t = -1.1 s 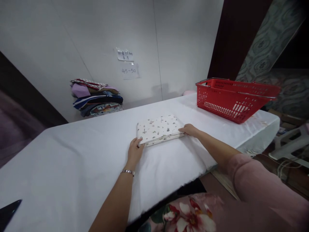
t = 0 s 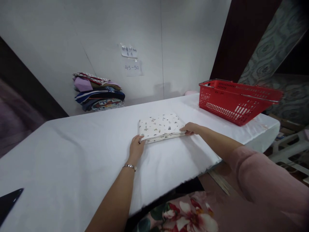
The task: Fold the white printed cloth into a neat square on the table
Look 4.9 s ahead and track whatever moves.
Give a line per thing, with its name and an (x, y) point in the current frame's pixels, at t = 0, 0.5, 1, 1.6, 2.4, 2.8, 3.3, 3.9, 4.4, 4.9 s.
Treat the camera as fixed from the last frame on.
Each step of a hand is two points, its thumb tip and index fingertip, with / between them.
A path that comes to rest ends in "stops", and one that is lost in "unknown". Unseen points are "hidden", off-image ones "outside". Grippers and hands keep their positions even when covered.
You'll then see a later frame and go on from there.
left hand: (144, 140)/(144, 136) (145, 142)/(145, 137) (145, 142)/(145, 137) (143, 141)/(145, 138) (150, 140)/(151, 137) (156, 136)/(160, 133) (159, 135)/(159, 136) (159, 136)/(160, 135) (159, 135)/(158, 137) (157, 139)/(161, 136)
right hand: (178, 130)/(184, 131) (179, 130)/(184, 130) (180, 126)/(183, 127) (180, 131)/(183, 128) (180, 133)/(176, 132) (180, 133)/(176, 132) (180, 133)/(176, 131) (182, 134)/(178, 133) stops

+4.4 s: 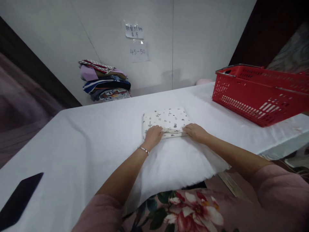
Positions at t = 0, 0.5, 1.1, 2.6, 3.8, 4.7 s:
folded white printed cloth: (166, 122) (167, 122) (165, 128) (165, 128) (165, 128) (158, 136)
left hand: (163, 132)/(162, 134) (160, 136)/(165, 133) (159, 126)/(159, 125) (149, 123)/(142, 120) (139, 140)/(130, 135) (138, 141)/(129, 136)
right hand: (187, 132)/(182, 131) (189, 134)/(184, 132) (179, 126)/(175, 124) (175, 119)/(175, 113) (155, 127)/(155, 121) (131, 127)/(137, 124)

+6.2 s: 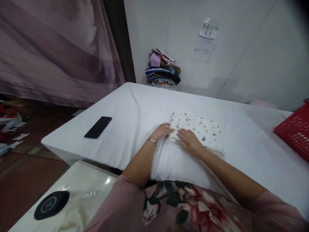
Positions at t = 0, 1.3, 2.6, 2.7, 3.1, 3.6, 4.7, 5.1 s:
left hand: (175, 130)/(171, 126) (171, 138)/(169, 131) (172, 136)/(172, 131) (172, 136)/(172, 131) (171, 136)/(172, 133) stops
right hand: (179, 142)/(176, 134) (173, 139)/(170, 136) (224, 146)/(223, 151) (220, 145)/(221, 150) (222, 145)/(225, 149) (219, 148)/(223, 152) (224, 146)/(224, 148) (225, 147)/(225, 148)

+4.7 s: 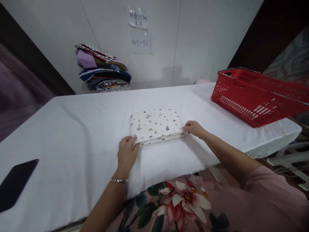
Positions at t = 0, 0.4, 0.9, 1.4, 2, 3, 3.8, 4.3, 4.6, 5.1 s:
folded white printed cloth: (156, 126) (156, 126) (156, 126) (157, 125) (157, 125) (156, 126) (156, 125) (156, 125) (156, 127) (148, 134)
left hand: (137, 144)/(137, 138) (137, 143)/(138, 139) (137, 143)/(138, 139) (138, 143)/(140, 139) (134, 141)/(136, 137) (135, 145)/(136, 142) (149, 136)/(147, 128) (136, 130)/(129, 126) (136, 127)/(128, 123) (126, 128)/(122, 129)
right hand: (184, 129)/(185, 130) (185, 129)/(185, 129) (184, 130)/(184, 129) (183, 129)/(185, 130) (181, 129)/(183, 129) (182, 132)/(183, 131) (165, 125)/(167, 117) (171, 122)/(172, 117) (174, 131)/(176, 122) (167, 122)/(166, 116)

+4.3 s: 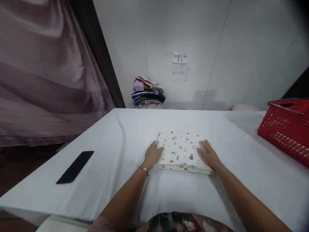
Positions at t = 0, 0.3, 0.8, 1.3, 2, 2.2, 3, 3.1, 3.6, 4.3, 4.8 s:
folded white printed cloth: (183, 151) (182, 152) (173, 157) (177, 160) (176, 163) (177, 166) (204, 168) (205, 168) (204, 169) (203, 168) (193, 173)
left hand: (162, 147)/(156, 141) (162, 145)/(156, 139) (153, 143)/(150, 142) (154, 132)/(151, 133) (160, 153)/(152, 151) (161, 153)/(158, 153) (189, 154)/(189, 156) (193, 153)/(192, 152) (192, 158)/(190, 154) (189, 159)/(187, 155) (195, 159)/(193, 155)
right hand: (198, 149)/(200, 143) (201, 161)/(204, 151) (194, 148)/(193, 141) (193, 160)/(196, 160) (189, 151)/(188, 151) unknown

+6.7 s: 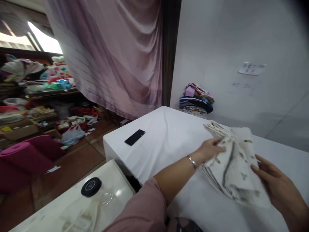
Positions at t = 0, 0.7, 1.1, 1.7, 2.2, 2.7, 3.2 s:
folded white printed cloth: (232, 164) (227, 170) (224, 169) (227, 169) (227, 170) (226, 168) (224, 170)
left hand: (224, 150)/(223, 142) (213, 157)/(201, 146) (207, 158)/(208, 167) (208, 171)/(210, 173) (208, 175)/(209, 173) (200, 167)/(200, 175) (208, 153)/(203, 153)
right hand: (248, 165)/(250, 155) (248, 175)/(253, 168) (239, 178)/(235, 171) (214, 177)/(212, 162) (209, 177)/(204, 170) (207, 182)/(201, 173) (250, 179)/(249, 173)

